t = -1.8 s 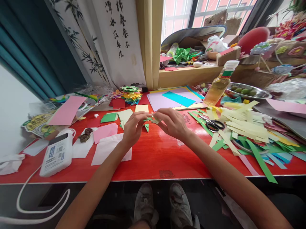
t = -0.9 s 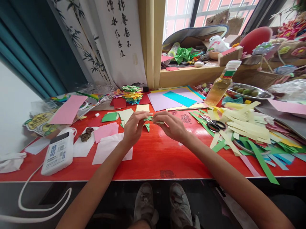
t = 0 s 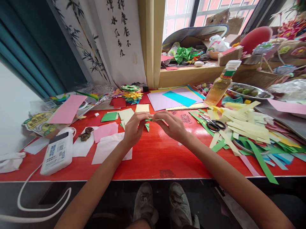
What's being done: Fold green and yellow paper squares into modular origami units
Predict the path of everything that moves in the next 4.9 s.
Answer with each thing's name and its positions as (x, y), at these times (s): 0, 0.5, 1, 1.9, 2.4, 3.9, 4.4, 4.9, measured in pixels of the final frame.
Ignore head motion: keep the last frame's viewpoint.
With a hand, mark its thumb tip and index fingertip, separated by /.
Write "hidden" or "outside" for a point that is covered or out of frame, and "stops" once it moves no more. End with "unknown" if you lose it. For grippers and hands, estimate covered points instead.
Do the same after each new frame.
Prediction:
green and yellow origami ring: (150, 120) (152, 119) (152, 120) (155, 128) (152, 129) (154, 131) (149, 117) (149, 116)
right hand: (157, 121)/(153, 120) (156, 122)/(152, 120) (156, 121)/(151, 119) (155, 117)/(158, 123) (159, 115)/(157, 119) (162, 113)/(161, 105) (158, 115)/(155, 114) (158, 116)/(153, 116)

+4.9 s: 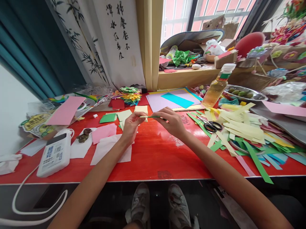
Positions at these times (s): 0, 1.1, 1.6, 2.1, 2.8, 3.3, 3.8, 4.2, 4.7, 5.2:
green and yellow origami ring: (147, 117) (146, 118) (146, 118) (146, 117) (147, 118) (150, 120) (151, 129) (152, 134) (151, 141) (151, 141)
green folded paper unit: (156, 117) (155, 119) (155, 119) (156, 116) (157, 114) (155, 117) (158, 116) (157, 119) (154, 130) (154, 130)
left hand: (146, 118)/(145, 116) (145, 117)/(145, 116) (145, 118)/(147, 115) (145, 117)/(147, 115) (145, 118)/(148, 115) (146, 119)/(148, 116) (147, 119)/(147, 114) (149, 122)/(150, 118) (143, 123)/(145, 113) (153, 121)/(154, 120)
right hand: (155, 118)/(151, 117) (157, 119)/(151, 118) (156, 119)/(151, 118) (155, 117)/(151, 117) (156, 116)/(157, 121) (156, 118)/(153, 119) (154, 117)/(156, 123) (153, 121)/(154, 127) (154, 124)/(164, 134) (153, 121)/(153, 125)

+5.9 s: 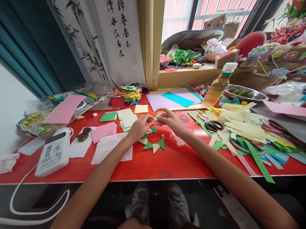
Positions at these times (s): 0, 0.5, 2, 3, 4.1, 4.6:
green and yellow origami ring: (152, 140) (149, 139) (147, 116) (150, 118) (153, 124) (155, 127)
pale yellow folded paper unit: (157, 117) (163, 112) (159, 115) stops
left hand: (154, 123)/(154, 121) (153, 131)/(152, 125) (149, 116)/(146, 115) (151, 119)/(148, 118) (152, 120)/(150, 119) (150, 116)/(154, 113)
right hand: (157, 116)/(157, 111) (162, 113)/(166, 112) (159, 115)/(156, 115) (157, 118)/(152, 117) (156, 120)/(155, 122) (158, 113)/(159, 125)

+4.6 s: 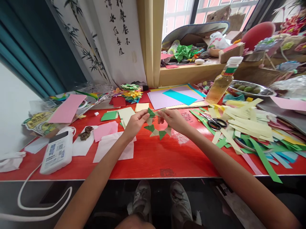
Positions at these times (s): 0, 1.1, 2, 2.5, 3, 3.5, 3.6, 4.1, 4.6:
green and yellow origami ring: (156, 125) (147, 116) (150, 117) (150, 115) (146, 109) (153, 110) (153, 110) (154, 113) (157, 111)
left hand: (150, 114)/(154, 111) (135, 108)/(135, 109) (143, 111)/(144, 111) (148, 116)/(146, 110) (146, 113)/(143, 110) (146, 111)/(150, 115) (147, 112)/(150, 116) (149, 115)/(152, 122) (149, 116)/(152, 120)
right hand: (159, 111)/(160, 123) (159, 114)/(157, 112) (161, 113)/(160, 113) (162, 109)/(162, 112) (152, 125)/(148, 123) (157, 115)/(154, 120) (157, 116)/(156, 122) (158, 115)/(155, 119) (157, 117)/(155, 118)

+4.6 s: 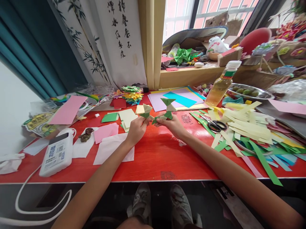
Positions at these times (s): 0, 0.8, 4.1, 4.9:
green and yellow origami ring: (158, 113) (160, 124) (158, 113) (157, 120)
left hand: (150, 118)/(153, 122) (144, 123)/(153, 119) (84, 111)/(81, 106) (150, 117)/(149, 112)
right hand: (158, 120)/(156, 120) (160, 120)/(156, 118) (157, 119)/(159, 128) (165, 112)/(161, 111)

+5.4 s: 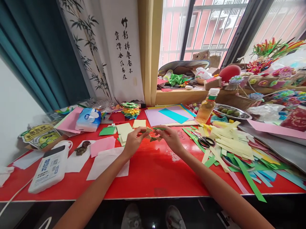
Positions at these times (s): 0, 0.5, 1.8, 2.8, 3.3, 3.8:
green and yellow origami ring: (153, 134) (152, 133) (155, 139) (157, 144) stops
left hand: (149, 132)/(150, 131) (148, 133)/(148, 131) (149, 133)/(151, 133) (151, 134)/(153, 136) stops
right hand: (158, 130)/(154, 129) (159, 136)/(153, 132) (158, 132)/(154, 133) (155, 135)/(155, 136) (156, 135)/(155, 140) (156, 136)/(155, 139)

